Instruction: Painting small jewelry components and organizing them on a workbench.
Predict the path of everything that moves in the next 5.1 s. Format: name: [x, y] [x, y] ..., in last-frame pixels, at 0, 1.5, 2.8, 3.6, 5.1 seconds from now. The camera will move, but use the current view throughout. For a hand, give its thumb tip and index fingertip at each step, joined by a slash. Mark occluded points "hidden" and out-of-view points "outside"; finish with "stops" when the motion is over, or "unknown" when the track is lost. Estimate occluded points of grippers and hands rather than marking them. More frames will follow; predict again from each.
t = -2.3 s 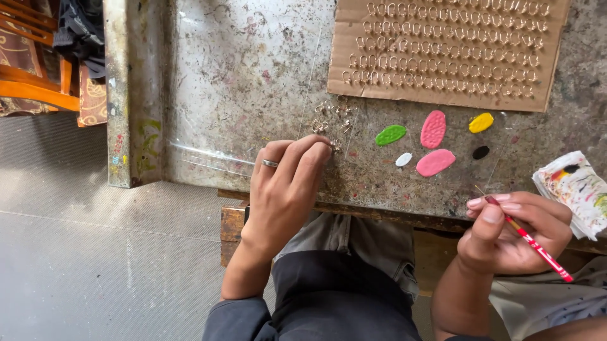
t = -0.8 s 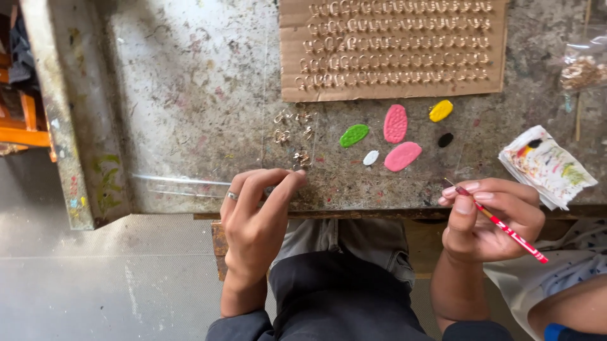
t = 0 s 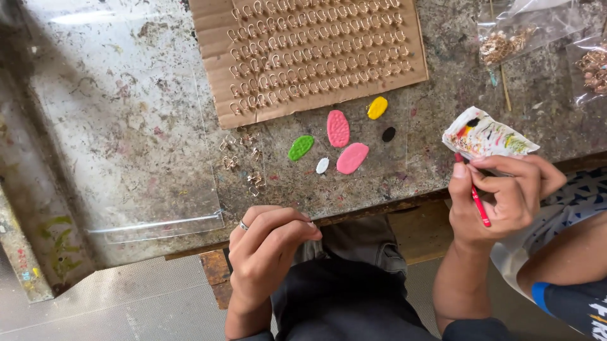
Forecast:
thin red paintbrush: [473, 191] [426, 118] [430, 120] [475, 190] [389, 166]
left hand: [308, 225]/[314, 231] [285, 225]/[276, 225] [282, 222]/[282, 225] [283, 226]/[281, 229] [289, 228]/[287, 226]
right hand: [465, 163]/[471, 184] [396, 104]/[407, 111] [401, 107]/[410, 110] [473, 170]/[477, 187] [361, 149]/[372, 154]

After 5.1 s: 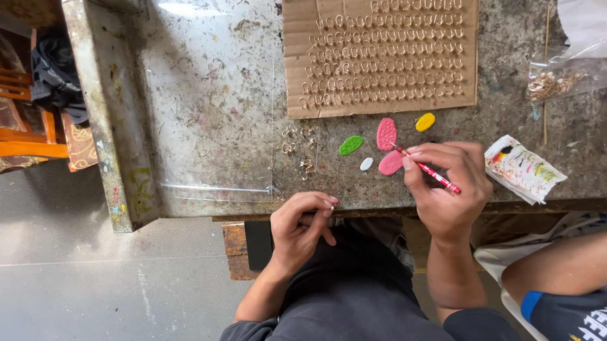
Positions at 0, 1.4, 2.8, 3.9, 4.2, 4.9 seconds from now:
thin red paintbrush: [427, 170] [376, 220] stops
right hand: [404, 151]/[413, 157] [339, 210]/[349, 212] stops

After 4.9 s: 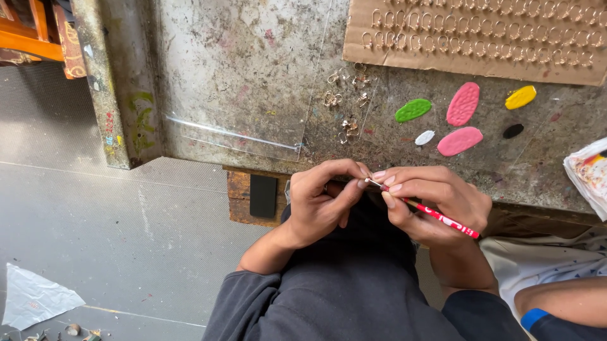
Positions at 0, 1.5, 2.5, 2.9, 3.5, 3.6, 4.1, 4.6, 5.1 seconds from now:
thin red paintbrush: [426, 210] [415, 208] [409, 228] outside [584, 196] [587, 201] [545, 186] [604, 159] [536, 178]
small gold earring: [367, 180] [365, 184] [371, 206] [377, 198] [373, 194] [373, 196] [375, 193] stops
left hand: [363, 179]/[363, 176] [363, 183]/[360, 180] [367, 203]/[369, 196] [368, 191]/[365, 197] [368, 189]/[364, 187] [367, 189]/[364, 189] [365, 185]/[365, 192] [366, 184]/[367, 188] [365, 184]/[367, 186]
right hand: [382, 186]/[392, 191] [385, 180]/[384, 182] [419, 211]/[396, 197] outside [604, 201]/[599, 198] outside/[601, 203] [534, 165]/[538, 145] [583, 139]/[580, 139] [512, 165]/[518, 160]

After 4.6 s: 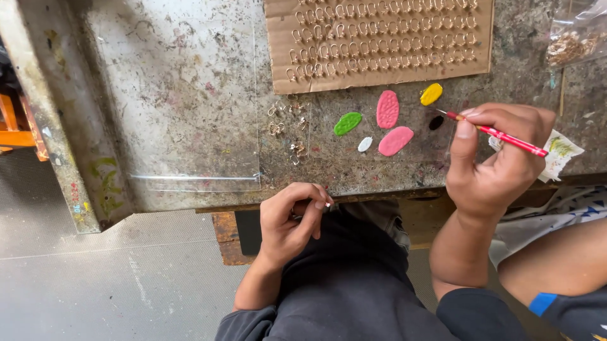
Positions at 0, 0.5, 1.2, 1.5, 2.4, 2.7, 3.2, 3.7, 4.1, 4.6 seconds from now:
thin red paintbrush: [493, 133] [449, 160] [490, 140] [490, 140] [490, 140] [469, 181] [374, 210] stops
small gold earring: [328, 205] [328, 202] [319, 213] [317, 208] [324, 192] stops
left hand: [319, 197]/[320, 201] [320, 198]/[321, 199] [316, 205]/[314, 212] [311, 201]/[310, 205] [314, 187]/[316, 190] [314, 185]/[316, 188] [317, 184]/[318, 183] stops
right hand: [472, 121]/[473, 121] [428, 154]/[434, 148] [468, 133]/[470, 129] [466, 132]/[469, 129] [468, 130]/[473, 130] [436, 172]/[436, 166] [330, 198]/[344, 199] stops

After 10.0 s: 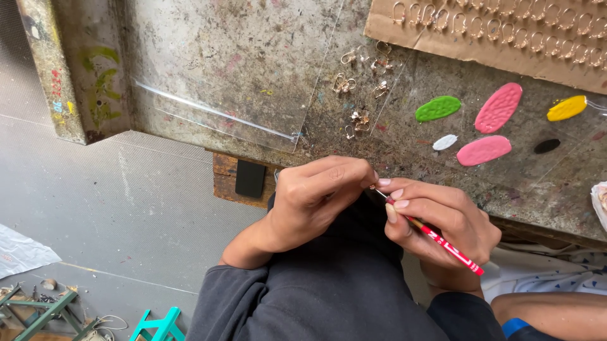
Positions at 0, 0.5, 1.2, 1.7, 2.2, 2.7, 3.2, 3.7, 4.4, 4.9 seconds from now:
thin red paintbrush: [431, 233] [431, 237] [513, 262] [528, 271] [606, 264] [591, 279] [599, 208] [605, 203] outside outside
left hand: [362, 182]/[368, 180] [362, 182]/[368, 181] [371, 177]/[371, 178] [369, 173]/[372, 182] [365, 174]/[363, 189] [366, 183]/[362, 190] [368, 179]/[366, 189] stops
right hand: [389, 205]/[399, 207] [391, 212]/[401, 212] [496, 224]/[511, 234] [524, 237]/[531, 254] outside outside [571, 172]/[575, 174] [575, 164]/[577, 170] outside outside

